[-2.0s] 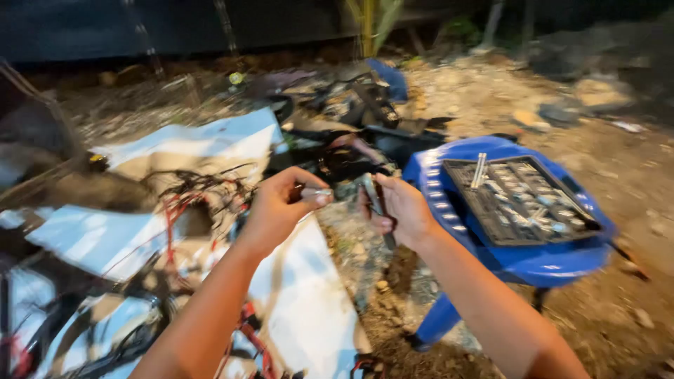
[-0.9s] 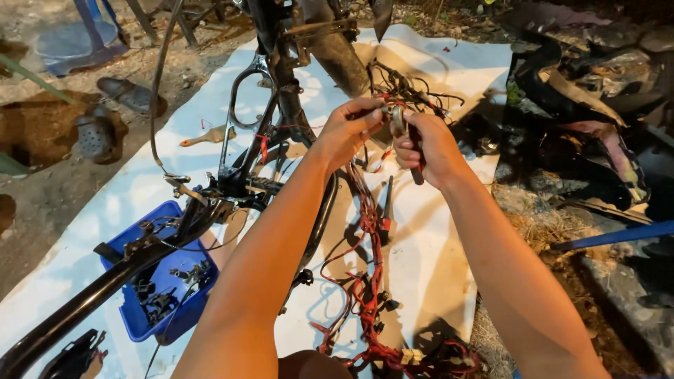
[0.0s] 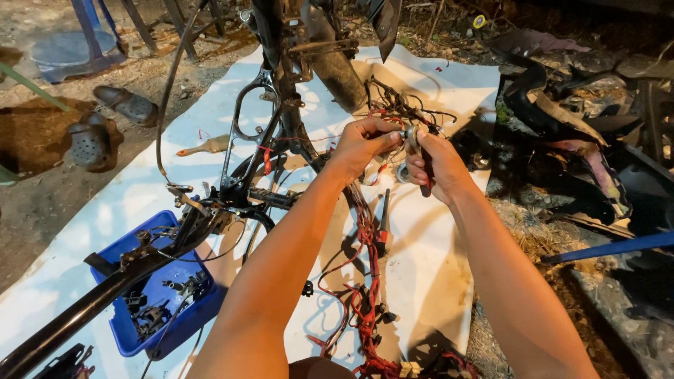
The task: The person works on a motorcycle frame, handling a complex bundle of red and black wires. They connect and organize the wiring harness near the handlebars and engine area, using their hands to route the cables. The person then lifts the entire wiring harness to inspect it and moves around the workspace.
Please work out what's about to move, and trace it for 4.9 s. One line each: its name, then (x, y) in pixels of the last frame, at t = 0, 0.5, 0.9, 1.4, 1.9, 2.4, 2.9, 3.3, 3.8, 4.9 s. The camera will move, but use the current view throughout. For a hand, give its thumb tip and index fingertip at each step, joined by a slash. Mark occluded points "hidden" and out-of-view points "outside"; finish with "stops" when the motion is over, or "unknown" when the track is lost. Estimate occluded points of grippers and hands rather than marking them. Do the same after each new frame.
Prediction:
ratchet wrench: (418, 158) (417, 158) (417, 157) (411, 162) (397, 192) (399, 198) (413, 174) (404, 171) (382, 179) (373, 165)
black motorcycle frame: (253, 181) (253, 181) (253, 181) (253, 181) (253, 181) (253, 181) (278, 188) (276, 190) (273, 183) (287, 181)
left hand: (394, 134)/(397, 127) (406, 130)/(406, 121) (407, 131)/(406, 123) (401, 144)/(401, 136) (384, 167)/(385, 170) (368, 200)/(368, 194) (313, 132)/(282, 119) (307, 126)/(296, 145) (309, 120)/(294, 145) (326, 116)/(303, 142)
right hand: (420, 130)/(411, 149) (433, 124)/(417, 139) (430, 126)/(415, 139) (420, 136)/(405, 163) (397, 168)/(394, 189) (398, 183)/(396, 200) (404, 167)/(405, 184) (394, 160)/(397, 182) (376, 174)/(378, 183) (369, 160)/(366, 162)

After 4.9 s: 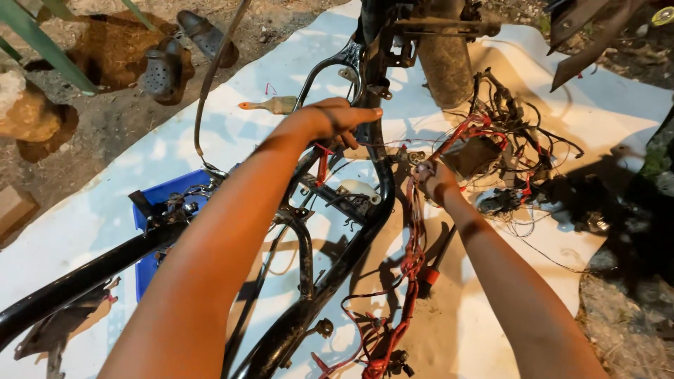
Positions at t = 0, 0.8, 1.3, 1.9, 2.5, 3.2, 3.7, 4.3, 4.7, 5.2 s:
ratchet wrench: (423, 172) (393, 164) (424, 166) (421, 165) (415, 159) (415, 164) (401, 164) (412, 155) (408, 163) (415, 154)
black motorcycle frame: (316, 174) (326, 162) (322, 160) (317, 157) (317, 159) (314, 162) (309, 161) stops
left hand: (380, 112)/(348, 132) (391, 104)/(357, 130) (374, 85)/(365, 112) (376, 90)/(354, 120) (376, 90)/(353, 118) (375, 90)/(352, 118) (371, 87)/(351, 114) stops
right hand: (421, 165)/(417, 166) (397, 154)/(387, 163) (423, 159)/(425, 163) (422, 167)/(421, 162) (419, 163)/(419, 154) (414, 169)/(412, 176) (403, 160)/(397, 172) (412, 160)/(419, 159) (408, 178)/(409, 170) (418, 163)/(416, 164)

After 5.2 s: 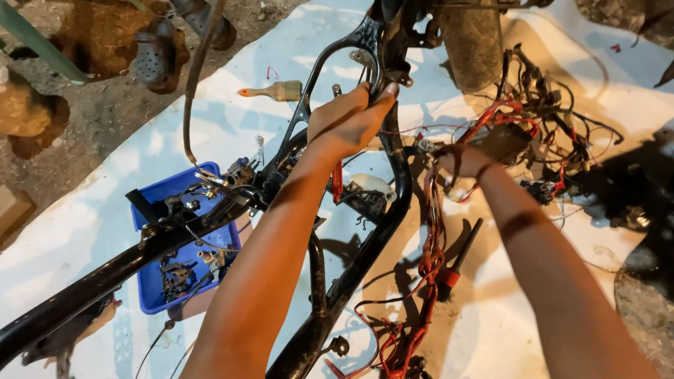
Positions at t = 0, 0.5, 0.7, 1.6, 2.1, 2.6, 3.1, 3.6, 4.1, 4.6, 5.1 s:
ratchet wrench: (435, 149) (422, 156) (416, 154) (420, 159) (442, 151) (418, 157) (438, 151) (425, 161) (435, 156) (432, 160) (431, 153)
right hand: (438, 160)/(436, 160) (418, 168)/(427, 165) (415, 160)/(417, 167) (414, 163)/(416, 176) (438, 156)/(442, 157) (415, 158)/(415, 170) (434, 156)/(442, 155) (427, 178)/(432, 183) (435, 164)/(441, 169) (438, 166)/(428, 177) (430, 168)/(434, 171)

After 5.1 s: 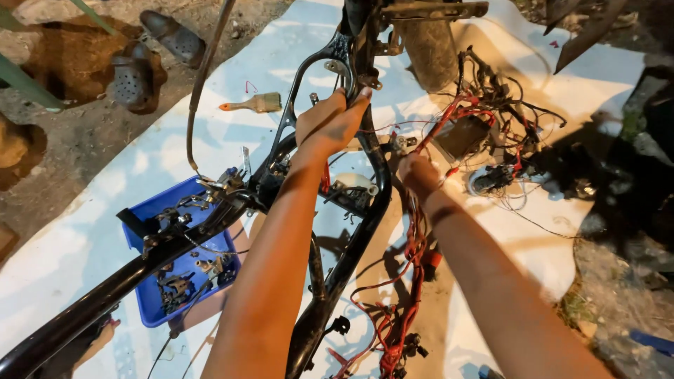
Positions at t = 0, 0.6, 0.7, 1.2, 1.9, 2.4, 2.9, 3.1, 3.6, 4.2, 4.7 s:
ratchet wrench: (405, 154) (389, 153) (391, 150) (403, 145) (415, 137) (394, 142) (404, 133) (386, 141) (402, 131) (383, 143) (402, 132)
black motorcycle frame: (314, 175) (285, 180) (285, 171) (302, 152) (312, 149) (311, 150) (307, 145) (303, 144) (300, 146) stops
left hand: (369, 97)/(347, 114) (351, 96)/(330, 113) (350, 94)/(329, 108) (358, 83)/(337, 102) (367, 74)/(341, 97) (367, 68)/(340, 93) (362, 64)/(336, 89) (358, 62)/(333, 89) (357, 67)/(328, 96) (357, 63)/(327, 95) (355, 62)/(325, 95)
right hand: (406, 168)/(410, 170) (392, 157)/(395, 160) (392, 152)/(397, 156) (406, 154)/(409, 155) (418, 140)/(422, 142) (392, 153)/(397, 156) (405, 142)/(409, 140) (393, 156)/(395, 156) (404, 134)/(410, 135) (390, 158)/(396, 154) (408, 136)/(413, 141)

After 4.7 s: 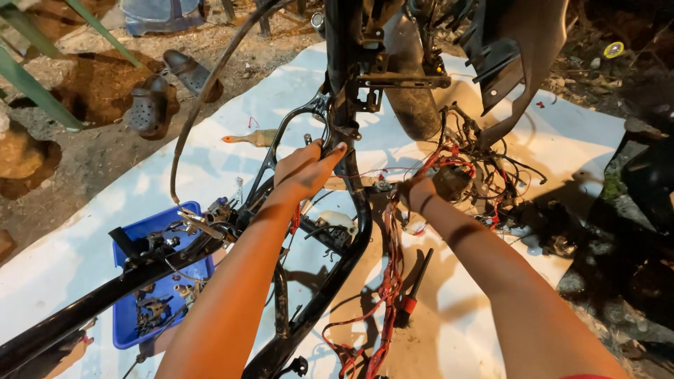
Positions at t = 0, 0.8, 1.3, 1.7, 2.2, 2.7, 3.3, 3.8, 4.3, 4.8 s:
ratchet wrench: (397, 187) (398, 191) (390, 192) (387, 193) (392, 190) (390, 192) (379, 197) (393, 187) (380, 190) (391, 184)
black motorcycle frame: (289, 211) (294, 210) (288, 208) (286, 210) (286, 209) (282, 210) (286, 209) (287, 205) (286, 205) (264, 208)
left hand: (345, 148)/(319, 169) (349, 147)/(325, 166) (347, 147)/(325, 166) (344, 145)/(323, 163) (344, 146)/(323, 165) (343, 148)/(322, 166) (345, 149)/(323, 166) (346, 148)/(322, 167) (346, 145)/(323, 165) (356, 157)/(333, 141)
right hand: (402, 193)/(407, 197) (396, 195)/(397, 201) (395, 209)/(392, 214) (385, 212)/(391, 213) (393, 203)/(398, 204) (390, 203)/(394, 206) (384, 216)/(388, 214) (395, 193)/(399, 193) (382, 219)/(385, 213) (394, 185)/(399, 188)

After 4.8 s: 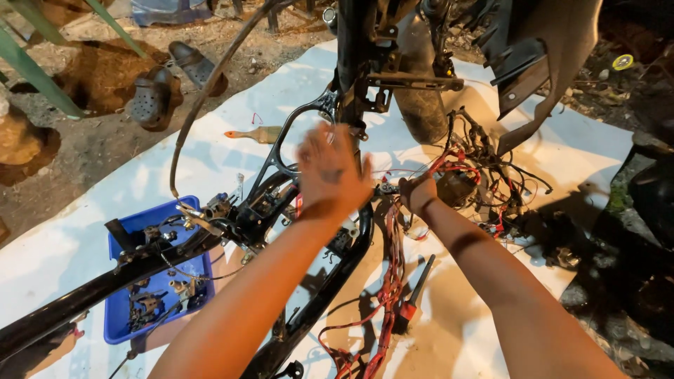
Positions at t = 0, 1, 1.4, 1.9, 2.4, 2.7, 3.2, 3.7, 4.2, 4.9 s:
ratchet wrench: (399, 188) (382, 210) (393, 207) (378, 217) (392, 202) (378, 216) (396, 204) (384, 220) (393, 207) (392, 202)
left hand: (369, 160)/(346, 143) (364, 203)/(367, 188) (361, 204)/(362, 187) (362, 208)/(362, 195) (365, 212)/(360, 185) (362, 209)/(362, 195) (370, 213)/(361, 183) (370, 210)/(367, 196) (365, 215)/(365, 190) (368, 216)/(362, 187)
right hand: (402, 190)/(407, 193) (383, 227)/(387, 232) (394, 210)/(404, 201) (376, 234)/(382, 229) (414, 209)/(402, 198) (387, 244)/(385, 233) (417, 202)/(400, 193) (389, 240)/(389, 239) (414, 217)/(401, 202) (411, 209)/(397, 197)

